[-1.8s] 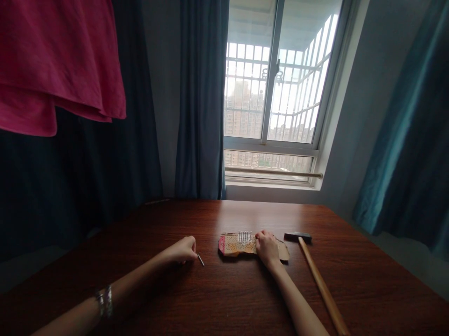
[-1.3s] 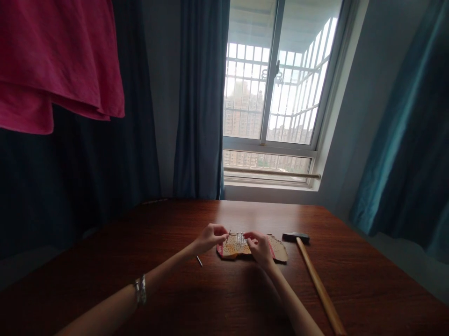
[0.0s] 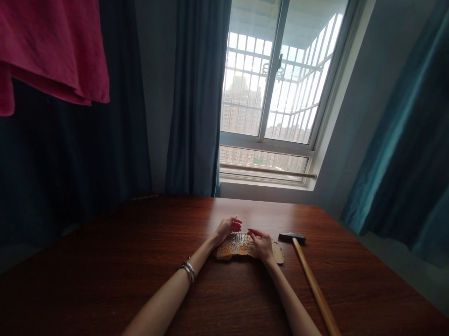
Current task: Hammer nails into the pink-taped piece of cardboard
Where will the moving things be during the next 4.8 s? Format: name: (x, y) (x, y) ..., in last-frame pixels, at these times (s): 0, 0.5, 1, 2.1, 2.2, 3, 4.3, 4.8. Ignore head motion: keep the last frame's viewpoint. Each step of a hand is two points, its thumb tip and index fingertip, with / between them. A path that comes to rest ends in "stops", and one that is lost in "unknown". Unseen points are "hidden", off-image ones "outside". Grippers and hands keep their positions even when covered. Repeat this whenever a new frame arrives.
wooden-handled hammer: (309, 273) (309, 273) (309, 273) (309, 273) (309, 273) (309, 273) (284, 256) (273, 255)
left hand: (237, 216)/(241, 223) (237, 218)/(242, 225) (241, 221)/(243, 227) (248, 236)/(248, 234) stops
right hand: (250, 232)/(247, 230) (249, 234)/(246, 233) (248, 237)/(245, 239) (249, 238)/(246, 242) (249, 239)/(246, 242) (254, 239)/(249, 237) (295, 272)/(292, 286) (282, 268)/(282, 285)

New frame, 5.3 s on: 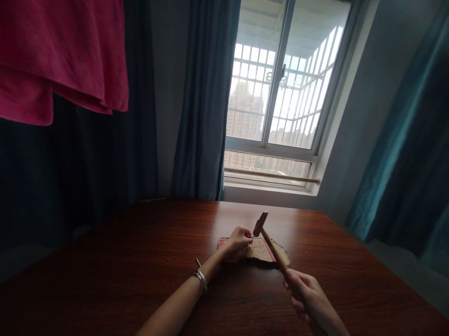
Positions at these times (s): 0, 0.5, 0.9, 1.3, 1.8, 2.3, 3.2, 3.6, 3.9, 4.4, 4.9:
wooden-handled hammer: (278, 258) (277, 258) (277, 258) (277, 260) (275, 260) (276, 257) (275, 259) (274, 260) (285, 257) (316, 266) (315, 271)
left hand: (252, 240)/(253, 241) (251, 241)/(252, 241) (252, 241)/(252, 241) (251, 241)/(250, 242) (252, 240)/(250, 241) (251, 241)/(250, 242) (251, 241)/(251, 242) (251, 241)/(251, 241) (253, 242)/(251, 242) (238, 231)/(238, 232) (240, 238)/(240, 238)
right hand: (288, 270)/(288, 288) (286, 270)/(287, 289) (286, 269)/(286, 288) (286, 273)/(286, 291) (283, 272)/(283, 289) (283, 269)/(284, 287) (283, 270)/(284, 289) (282, 271)/(282, 289) (291, 270)/(288, 280) (322, 283)/(320, 278) (324, 291)/(322, 284)

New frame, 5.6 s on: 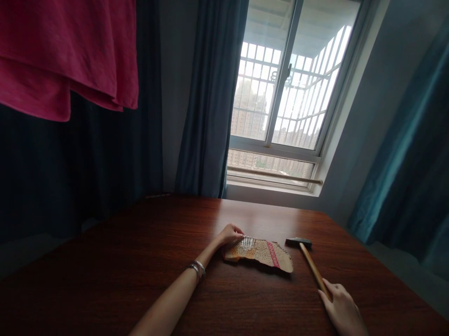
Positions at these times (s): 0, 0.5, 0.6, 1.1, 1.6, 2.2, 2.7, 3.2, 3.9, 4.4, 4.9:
wooden-handled hammer: (316, 273) (321, 280) stops
small metal nail: (203, 257) (203, 257) (203, 257) (203, 257) (203, 257) (205, 261) (218, 249) (230, 236) (259, 242) stops
left hand: (244, 237)/(244, 237) (244, 237)/(244, 237) (244, 237)/(244, 236) (244, 237)/(244, 237) (207, 236)/(205, 236) (206, 260)/(202, 261) (200, 264)/(200, 259) (232, 245)/(229, 247) (264, 245)/(262, 248) (254, 223)/(254, 227) (251, 220)/(254, 230)
right hand: (324, 290)/(322, 281) (285, 260)/(278, 252) (273, 253)/(265, 246) (264, 254)/(256, 242) (264, 254)/(256, 244) (264, 255)/(256, 247) (262, 253)/(256, 248) (266, 250)/(259, 244) (265, 244)/(261, 240) (263, 240)/(259, 238) (260, 240)/(257, 239)

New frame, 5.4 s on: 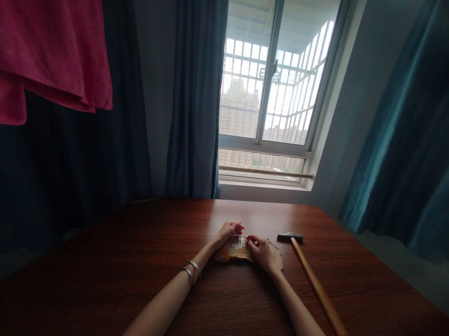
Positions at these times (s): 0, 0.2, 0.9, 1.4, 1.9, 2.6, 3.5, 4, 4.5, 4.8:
wooden-handled hammer: (310, 273) (310, 273) (310, 273) (310, 273) (310, 273) (306, 264) (285, 259) (273, 258) stops
left hand: (241, 222)/(243, 230) (241, 222)/(244, 230) (246, 230)/(246, 233) (249, 240)/(248, 239) (250, 241)/(249, 239) (247, 239)/(248, 238) stops
right hand: (249, 241)/(245, 241) (250, 241)/(245, 242) (250, 242)/(245, 242) (250, 242)/(245, 245) (251, 243)/(245, 246) (305, 264)/(309, 256) (292, 272)/(286, 272) (280, 271)/(274, 278) stops

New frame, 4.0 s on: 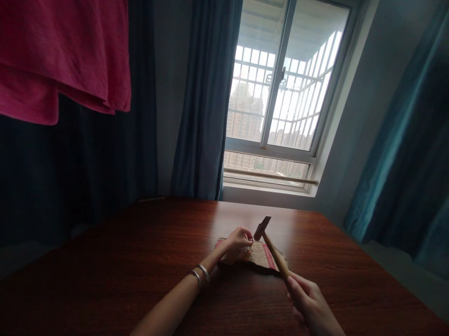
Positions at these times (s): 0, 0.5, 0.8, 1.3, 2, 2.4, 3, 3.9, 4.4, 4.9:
wooden-handled hammer: (280, 262) (280, 262) (280, 263) (279, 262) (281, 263) (279, 263) (277, 263) (259, 260) (254, 259) (252, 261)
left hand: (251, 243)/(253, 242) (251, 244)/(252, 243) (251, 244)/(252, 243) (251, 245)/(252, 243) (245, 241)/(245, 240) (240, 252)/(242, 241) (237, 264)/(242, 244) (239, 246)/(239, 247) stops
right hand: (288, 276)/(281, 282) (287, 276)/(279, 279) (287, 276)/(279, 280) (287, 275)/(279, 279) (288, 275)/(281, 277) (288, 276)/(280, 276) (285, 274)/(276, 274) (267, 273)/(260, 274) (262, 272)/(256, 271) (260, 274)/(253, 272)

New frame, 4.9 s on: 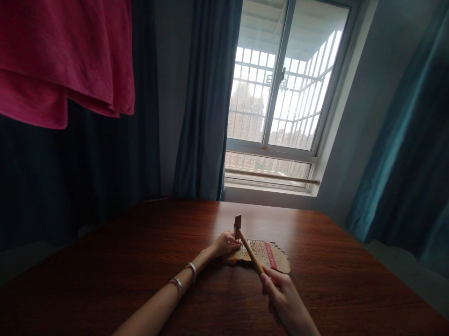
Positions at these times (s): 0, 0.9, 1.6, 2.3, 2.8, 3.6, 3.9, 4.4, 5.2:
wooden-handled hammer: (254, 259) (274, 273) (218, 295) (194, 295) (200, 305) stops
left hand: (242, 247)/(240, 248) (220, 210)/(222, 207) (218, 225)/(220, 222) (236, 267)/(245, 243) unknown
right hand: (262, 272)/(255, 270) (284, 319)/(283, 290) outside/(224, 317) (201, 330)/(192, 300) (268, 263)/(265, 247) (256, 249)/(255, 249) (255, 250)/(256, 251) (257, 241)/(258, 245) (258, 241)/(256, 242)

